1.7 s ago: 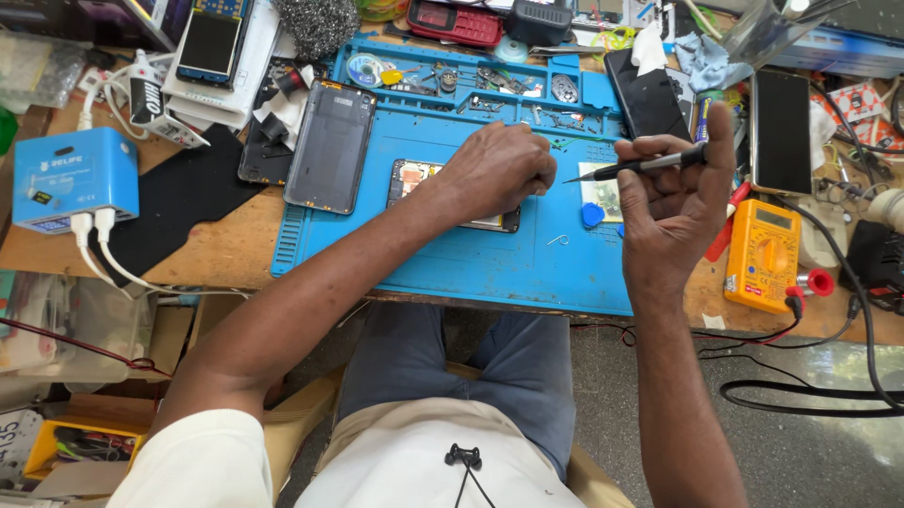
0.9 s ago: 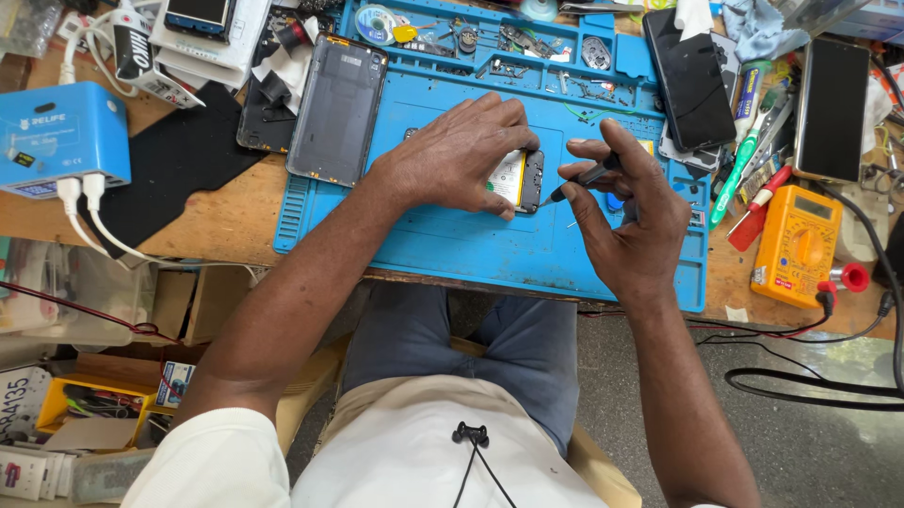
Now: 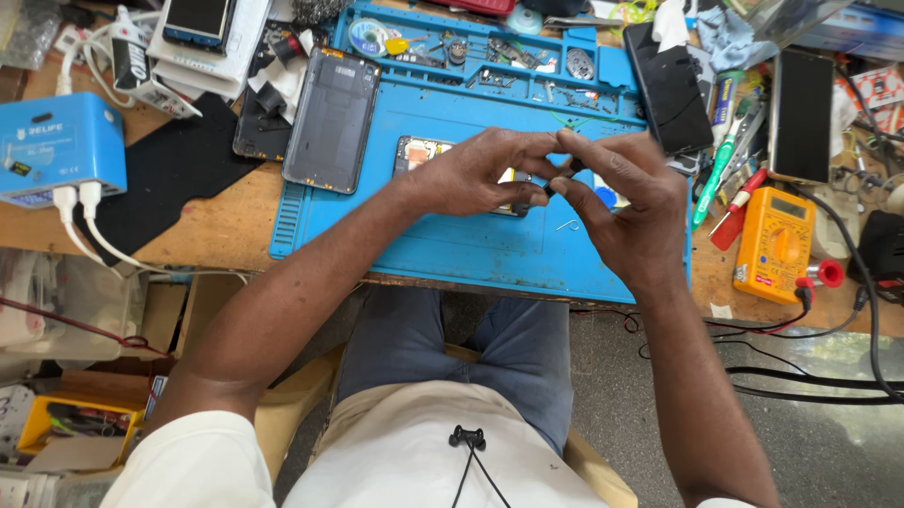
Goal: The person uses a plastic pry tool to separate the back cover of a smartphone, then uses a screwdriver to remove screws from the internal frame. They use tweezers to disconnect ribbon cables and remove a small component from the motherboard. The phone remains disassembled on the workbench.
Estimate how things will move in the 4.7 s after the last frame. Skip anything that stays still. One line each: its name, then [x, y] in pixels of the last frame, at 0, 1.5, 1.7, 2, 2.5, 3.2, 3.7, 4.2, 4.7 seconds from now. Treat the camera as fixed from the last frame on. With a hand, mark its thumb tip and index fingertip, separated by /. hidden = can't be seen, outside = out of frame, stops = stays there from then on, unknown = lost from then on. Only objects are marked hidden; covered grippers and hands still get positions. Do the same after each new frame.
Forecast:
black and grey precision screwdriver: [562, 172] [524, 151] [527, 153] [526, 154] [528, 155] [574, 189] [555, 178] [576, 176] [671, 165]
left hand: [546, 208]/[578, 140] [541, 201]/[537, 174] [541, 203]/[534, 177] [542, 203]/[533, 174] [544, 204]/[537, 175] [567, 231]/[560, 191] [553, 207]/[572, 151] [524, 189]/[529, 182] [556, 176]/[556, 174]
right hand: [553, 190]/[567, 128] [560, 179]/[567, 172] [576, 179]/[574, 166] [568, 158]/[574, 127] [583, 159]/[586, 115] [553, 195]/[578, 151] [551, 186]/[571, 127] [563, 192]/[607, 132] [652, 172]/[749, 134]

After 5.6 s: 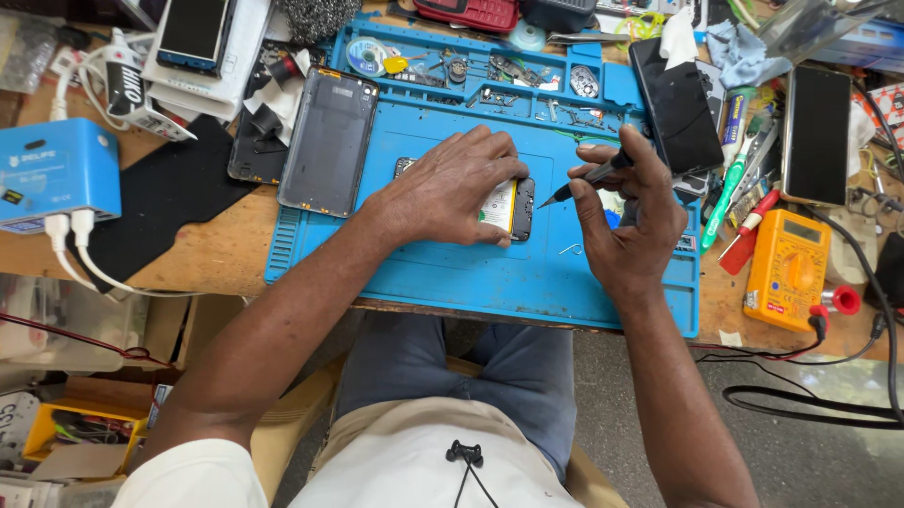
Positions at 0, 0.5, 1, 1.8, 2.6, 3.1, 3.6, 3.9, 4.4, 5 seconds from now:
black and grey precision screwdriver: [586, 178] [578, 193] [560, 186] [567, 180] [567, 181] [566, 180] [572, 182] [576, 181] [632, 174] [598, 162]
left hand: [504, 256]/[524, 174] [505, 261]/[525, 178] [501, 250]/[530, 176] [561, 215]/[585, 143] [556, 211]/[581, 143] [561, 209]/[592, 134] [538, 171]/[555, 157] [538, 181]/[540, 170] [556, 208]/[552, 199] [507, 236]/[519, 174]
right hand: [574, 181]/[624, 134] [567, 198]/[610, 150] [538, 208]/[562, 154] [561, 184]/[583, 134] [557, 193]/[573, 135] [550, 198]/[585, 130] [557, 198]/[603, 123] [554, 207]/[614, 126] [609, 188]/[720, 133] [582, 171]/[657, 114]

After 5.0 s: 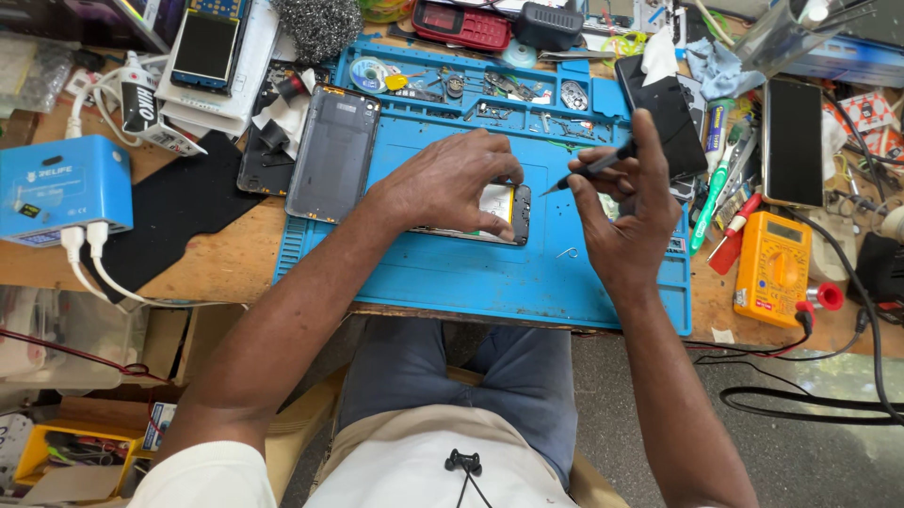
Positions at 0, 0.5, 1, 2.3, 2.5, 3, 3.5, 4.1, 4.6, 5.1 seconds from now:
black and grey precision screwdriver: [590, 169] [570, 159] [555, 156] [555, 153] [555, 152] [556, 153] [576, 145] [672, 131] [557, 150] [549, 158]
left hand: [506, 243]/[515, 183] [501, 255]/[515, 191] [499, 251]/[515, 188] [547, 173]/[572, 111] [546, 176]/[571, 112] [548, 179]/[557, 136] [521, 188]/[526, 179] [559, 197]/[570, 196] [502, 206]/[502, 187] [501, 207]/[502, 187]
right hand: [575, 179]/[644, 123] [553, 171]/[600, 105] [540, 174]/[563, 109] [546, 165]/[569, 106] [552, 169]/[573, 106] [549, 171]/[579, 104] [560, 161]/[622, 90] [649, 141]/[761, 96] [545, 162]/[585, 101] [524, 169]/[568, 114]

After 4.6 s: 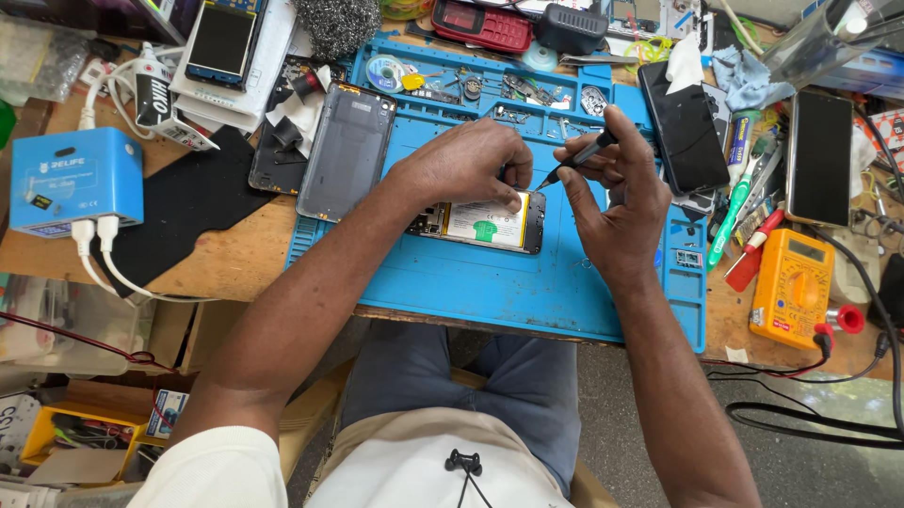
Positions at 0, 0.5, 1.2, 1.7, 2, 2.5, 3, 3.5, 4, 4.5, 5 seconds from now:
left hand: [515, 211]/[517, 192] [515, 213]/[517, 192] [514, 213]/[517, 191] [515, 214]/[517, 193] [513, 213]/[515, 193] [515, 213]/[517, 190] [557, 178]/[588, 118] [560, 187]/[576, 117] [557, 188]/[574, 123] [550, 186]/[565, 131] [519, 187]/[526, 186]
right hand: [563, 169]/[609, 110] [541, 175]/[590, 121] [538, 175]/[588, 126] [541, 176]/[588, 128] [542, 175]/[589, 127] [543, 173]/[592, 126] [551, 162]/[572, 110] [548, 173]/[581, 114] [550, 169]/[586, 111] [554, 173]/[586, 107] [550, 180]/[591, 106]

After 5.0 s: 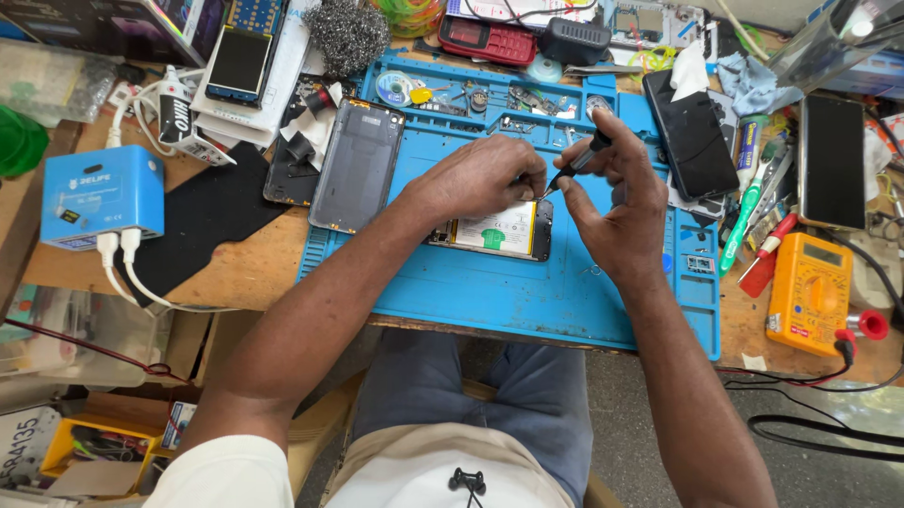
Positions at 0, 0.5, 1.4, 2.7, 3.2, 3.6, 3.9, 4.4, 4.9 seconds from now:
black and grey precision screwdriver: [578, 162] [630, 147] [586, 177] [575, 180] [579, 176] [578, 178] [580, 178] [578, 173] [570, 175]
left hand: [527, 197]/[534, 195] [548, 197]/[548, 189] [517, 227]/[524, 198] [565, 205]/[599, 137] [570, 203]/[591, 140] [575, 202]/[593, 146] [575, 204]/[605, 145] [559, 208]/[579, 152] [560, 207]/[581, 143]
right hand: [558, 188]/[596, 114] [610, 165]/[690, 108] [575, 179]/[611, 130] [554, 204]/[589, 145] [558, 189]/[588, 133] [552, 194]/[591, 139] [565, 185]/[596, 137] [572, 190]/[591, 129] [554, 197]/[585, 130]

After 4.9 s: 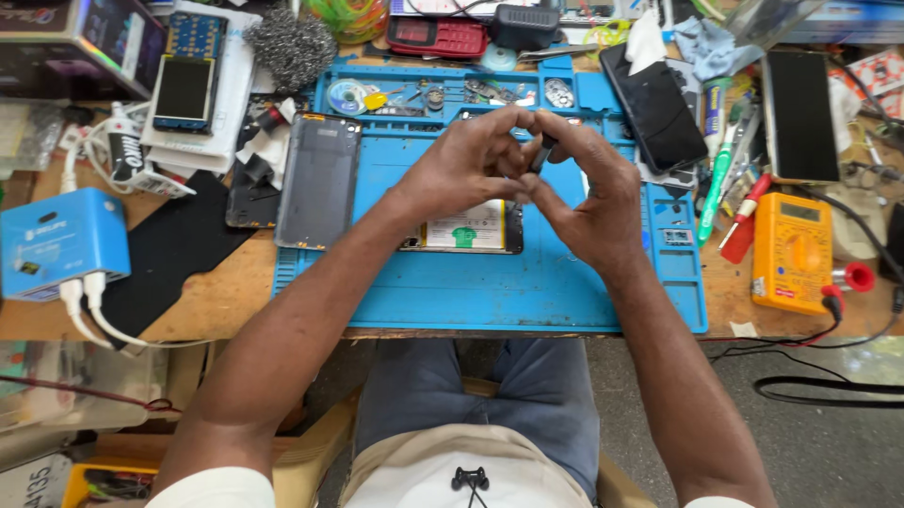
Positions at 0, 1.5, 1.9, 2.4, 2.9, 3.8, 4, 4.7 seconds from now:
black and grey precision screwdriver: [537, 162] [639, 150] [565, 174] [553, 179] [553, 169] [551, 166] [554, 167] [559, 165]
left hand: [531, 195]/[544, 128] [545, 191]/[560, 182] [498, 217]/[496, 188] [499, 221]/[495, 192] [548, 207]/[559, 124] [541, 198]/[564, 127] [540, 201]/[564, 139] [550, 199]/[563, 142]
right hand: [524, 186]/[542, 116] [615, 157]/[704, 102] [550, 188]/[588, 124] [529, 191]/[564, 130] [533, 193]/[564, 122] [543, 184]/[558, 123] [545, 184]/[557, 122] [541, 191]/[573, 109]

